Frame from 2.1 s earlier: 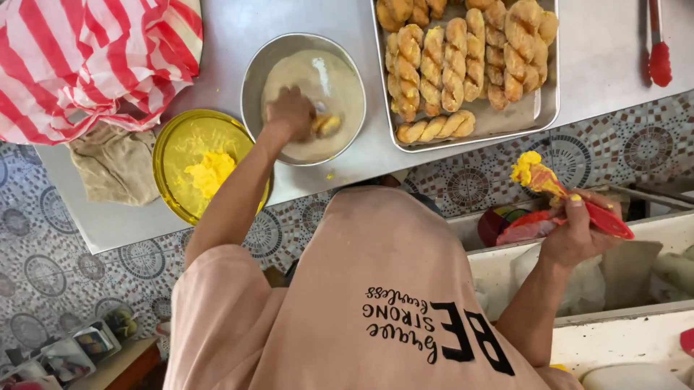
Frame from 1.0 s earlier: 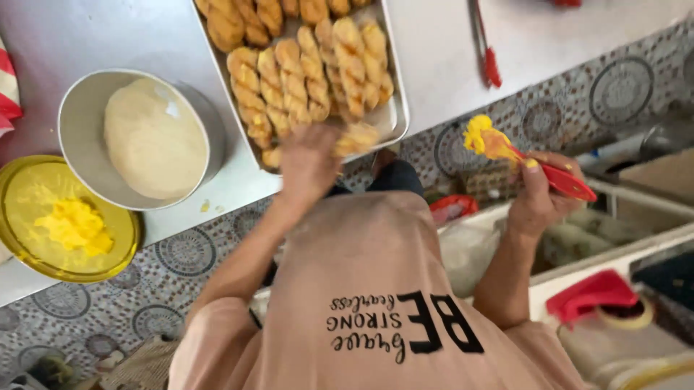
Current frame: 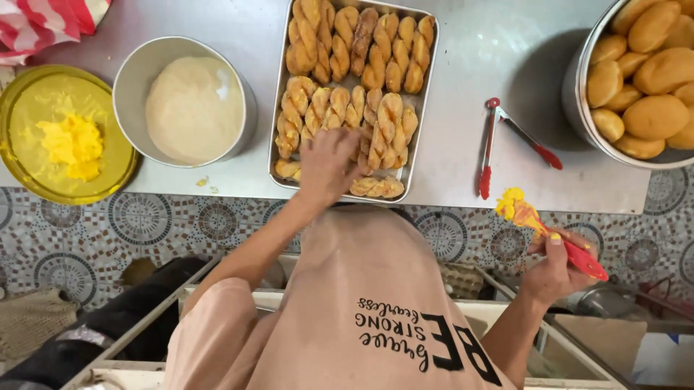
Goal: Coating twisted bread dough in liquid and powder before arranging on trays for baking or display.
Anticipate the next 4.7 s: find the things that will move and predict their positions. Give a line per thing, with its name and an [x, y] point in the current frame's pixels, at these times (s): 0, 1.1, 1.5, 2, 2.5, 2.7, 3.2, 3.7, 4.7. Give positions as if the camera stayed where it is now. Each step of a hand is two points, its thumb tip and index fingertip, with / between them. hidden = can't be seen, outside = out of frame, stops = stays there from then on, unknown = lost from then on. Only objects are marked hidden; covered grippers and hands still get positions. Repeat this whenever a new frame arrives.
red basting brush: [551, 235] [544, 179] [468, 217] [452, 211] [479, 229] [497, 234] [536, 225] [525, 250] [541, 234]
golden-brown bread twist: hidden hidden [109, 45] [201, 111] [198, 100] [202, 107] [204, 38] [295, 27] [234, 24]
right hand: [554, 238]/[557, 241] [554, 182]/[557, 180] [469, 210]/[475, 216] [451, 210]/[457, 212] [482, 232]/[485, 237] [500, 233]/[503, 237] [539, 224]/[543, 225] [529, 251]/[532, 251] [543, 235]/[547, 237]

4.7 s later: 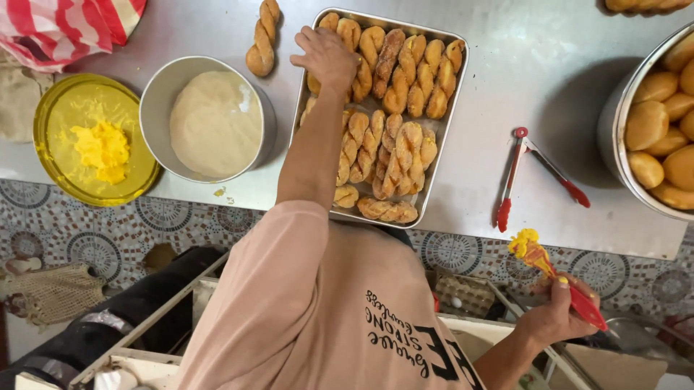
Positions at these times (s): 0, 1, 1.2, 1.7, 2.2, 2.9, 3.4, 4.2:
red basting brush: [560, 281] [502, 317] [482, 347] [500, 344] [596, 297] [542, 285] [591, 273] [573, 301]
pair of golden bread twists: [336, 49] [328, 48] [319, 19] [205, 21] [213, 14] stops
pair of bread twists, one golden and one dark: [378, 63] [378, 63] [378, 63] [378, 63] [374, 60] [244, 14] stops
pair of golden bread twists: [414, 75] [414, 75] [414, 75] [414, 75] [414, 75] [414, 75] [417, 68] [219, 6]
left hand: [345, 57]/[323, 44] [354, 50]/[338, 27] [352, 17]/outside [272, 3]/outside [390, 70]/[359, 28] [417, 89]/[399, 18] [427, 85]/[398, 23] [454, 83]/[438, 28]
right hand: [562, 282]/[566, 285] [505, 321]/[509, 323] [485, 347]/[490, 351] [503, 343]/[505, 346] [595, 295]/[600, 299] [544, 286]/[547, 289] [591, 270]/[594, 272] [570, 299]/[573, 299]

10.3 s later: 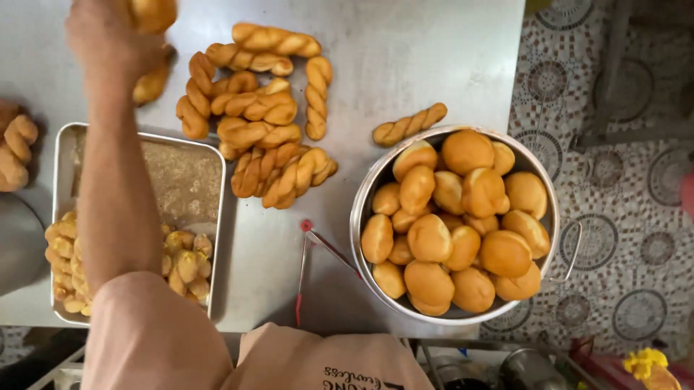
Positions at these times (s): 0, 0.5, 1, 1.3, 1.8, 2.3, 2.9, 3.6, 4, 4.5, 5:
golden bread twist: [410, 125] [397, 105] outside outside outside outside outside outside outside [5, 232] [5, 232]
golden bread twist: hidden [63, 74] [63, 74] [63, 74] hidden hidden hidden hidden hidden [73, 94] outside
golden bread twist: [152, 13] [99, 67] [99, 67] [99, 67] hidden hidden hidden hidden hidden hidden hidden
left hand: [171, 46]/[131, 2] [401, 112]/[407, 85] outside outside outside outside outside outside outside [77, 92]/[84, 82] unknown

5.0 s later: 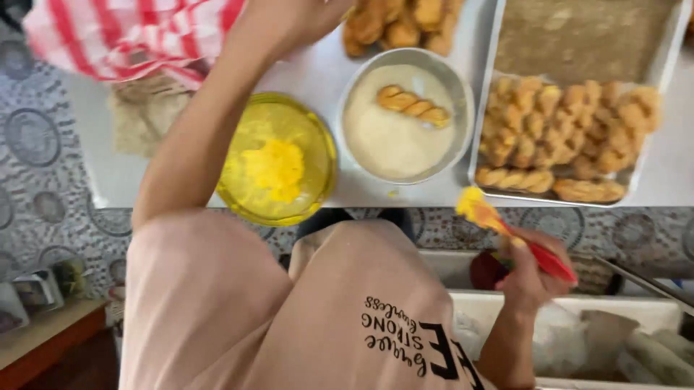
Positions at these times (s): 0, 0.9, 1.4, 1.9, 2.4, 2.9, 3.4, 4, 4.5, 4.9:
red basting brush: [517, 237] [307, 163] [282, 158] [303, 163] [245, 188] [269, 147] [538, 235] [641, 279] [634, 272] [669, 267]
golden bread twist: [404, 37] [215, 190] [220, 187] [228, 184] [242, 175] [240, 172] [358, 159] [393, 155] [395, 150] [400, 141]
right hand: [514, 239]/[521, 235] [302, 164]/[302, 164] [273, 163]/[270, 159] [295, 159]/[295, 158] [247, 186]/[244, 184] [267, 154]/[268, 155] [540, 236]/[543, 234] [648, 284]/[650, 285] [636, 276]/[641, 278] [677, 271]/[681, 274]

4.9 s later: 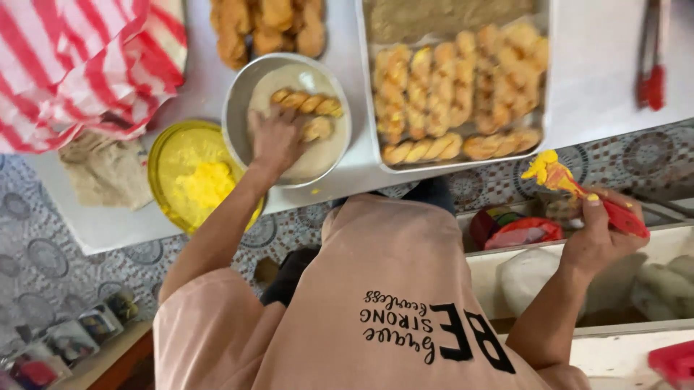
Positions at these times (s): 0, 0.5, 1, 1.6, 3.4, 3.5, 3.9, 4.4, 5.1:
red basting brush: [588, 197] outside outside [631, 223] hidden hidden [215, 197] [218, 170] [166, 212]
golden bread twist: [307, 103] [307, 103] [307, 103] [310, 118] outside outside outside outside hidden
golden bread twist: [307, 130] outside [384, 8] [384, 8] [384, 8] [384, 8] [384, 8] [384, 8] hidden
golden bread twist: hidden hidden hidden hidden outside [217, 45] [130, 178] [180, 207] [165, 197]
golden bread twist: hidden hidden hidden hidden outside [236, 8] [108, 174] [103, 185] [103, 185]
left hand: [305, 141]/[297, 124] outside [297, 86]/[301, 79] [293, 96]/[296, 90] outside [225, 72]/[192, 54] [136, 190]/[117, 192] [188, 221]/[163, 207] [159, 209]/[152, 201]
right hand: [595, 200]/[601, 202] outside outside [637, 230]/[647, 231] unknown

